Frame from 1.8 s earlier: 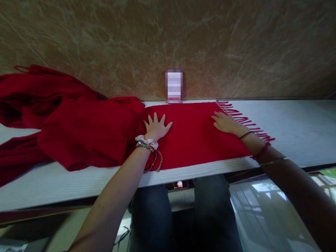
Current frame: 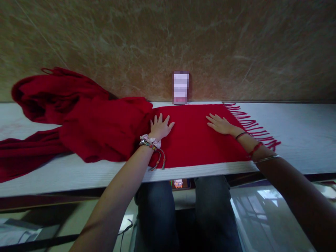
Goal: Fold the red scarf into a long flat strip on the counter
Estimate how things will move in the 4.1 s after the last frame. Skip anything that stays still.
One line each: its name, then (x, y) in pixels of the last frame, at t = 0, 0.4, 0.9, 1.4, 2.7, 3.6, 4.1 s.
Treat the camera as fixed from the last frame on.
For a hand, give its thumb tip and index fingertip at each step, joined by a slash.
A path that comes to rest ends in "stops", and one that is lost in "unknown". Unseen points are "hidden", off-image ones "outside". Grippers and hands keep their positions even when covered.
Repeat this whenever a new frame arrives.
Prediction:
red fringed scarf: (159, 134) (156, 134) (148, 134) (155, 137) (157, 135) (159, 136) (151, 134)
left hand: (173, 123)/(168, 117) (151, 107)/(146, 97) (107, 115)/(104, 107) (156, 120)/(153, 115) (153, 121)/(151, 115) (156, 127)/(155, 119) (110, 159)/(130, 152)
right hand: (208, 123)/(206, 117) (174, 123)/(172, 113) (171, 125)/(169, 118) (171, 123)/(171, 117) (185, 114)/(184, 107) (215, 108)/(215, 101) (175, 137)/(169, 130)

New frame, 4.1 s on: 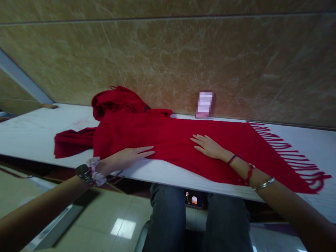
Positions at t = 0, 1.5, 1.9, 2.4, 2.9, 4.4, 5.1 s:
red fringed scarf: (173, 141) (178, 149) (179, 150) (178, 152) (178, 155) (179, 157) (182, 142)
left hand: (139, 156)/(154, 154) (182, 134)/(181, 127) (182, 134)/(181, 127) (181, 133)/(180, 127) (173, 118)/(176, 116) (148, 159)/(152, 161) (181, 140)/(182, 132)
right hand: (194, 148)/(189, 140) (216, 144)/(213, 137) (217, 135)/(216, 127) (234, 130)/(233, 124) (230, 122)/(227, 120) (288, 159)/(295, 167) (222, 144)/(217, 136)

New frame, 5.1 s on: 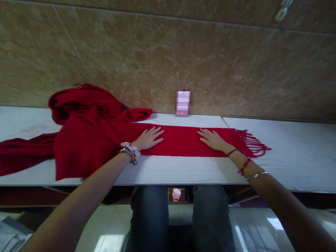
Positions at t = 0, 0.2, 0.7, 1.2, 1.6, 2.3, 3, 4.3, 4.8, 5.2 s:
left hand: (162, 139)/(163, 131) (161, 136)/(163, 128) (171, 141)/(173, 134) (168, 139)/(172, 138) (171, 135)/(172, 135) (172, 144)/(173, 146) (171, 146)/(172, 148) (170, 154)/(171, 154) (160, 150)/(167, 139) (157, 150)/(170, 146)
right hand: (201, 139)/(197, 133) (198, 135)/(194, 129) (195, 140)/(190, 133) (194, 144)/(189, 141) (196, 136)/(192, 136) (198, 144)/(199, 145) (196, 146)/(197, 148) (202, 151)/(198, 154) (201, 153)/(196, 154) (209, 152)/(198, 145)

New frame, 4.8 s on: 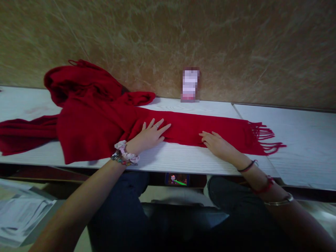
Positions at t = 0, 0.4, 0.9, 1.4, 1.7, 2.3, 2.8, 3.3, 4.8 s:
left hand: (163, 136)/(170, 125) (159, 136)/(173, 134) (154, 134)/(171, 129) (151, 138)/(169, 136) (154, 141)/(169, 141) (182, 153)/(187, 142) (187, 140)/(192, 131) (185, 142)/(187, 131) (186, 142)/(188, 131)
right hand: (206, 142)/(200, 142) (215, 141)/(203, 133) (223, 140)/(211, 133) (223, 144)/(209, 140) (223, 147)/(209, 143) (213, 154)/(205, 145) (213, 143)/(207, 132) (234, 140)/(229, 131) (264, 148)/(254, 150)

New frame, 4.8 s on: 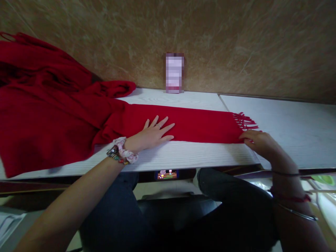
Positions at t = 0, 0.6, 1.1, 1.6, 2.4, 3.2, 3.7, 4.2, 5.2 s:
right hand: (246, 138)/(238, 140) (250, 134)/(240, 132) (237, 130)/(237, 128) (243, 121)/(241, 124) unknown

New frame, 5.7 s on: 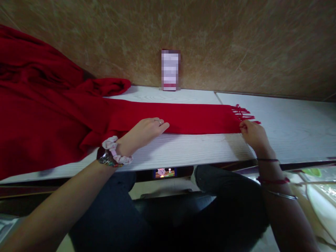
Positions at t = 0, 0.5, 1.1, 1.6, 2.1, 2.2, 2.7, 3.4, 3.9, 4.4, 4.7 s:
left hand: (159, 127)/(164, 130) (151, 130)/(157, 132) (151, 124)/(160, 121) (158, 133)/(171, 130) (166, 132)/(176, 132) (179, 132)/(183, 130) (182, 137)/(190, 129) (182, 136)/(190, 128) (182, 137)/(190, 129) (183, 136)/(190, 129) (191, 118)/(193, 110)
right hand: (243, 127)/(239, 128) (245, 128)/(240, 129) (247, 131)/(241, 132) (246, 134)/(239, 133) (245, 136)/(239, 133) (245, 135)/(241, 132) (233, 120)/(233, 115) (236, 120)/(237, 119) (244, 116)/(244, 112) (254, 119)/(250, 118) (230, 117)/(225, 117)

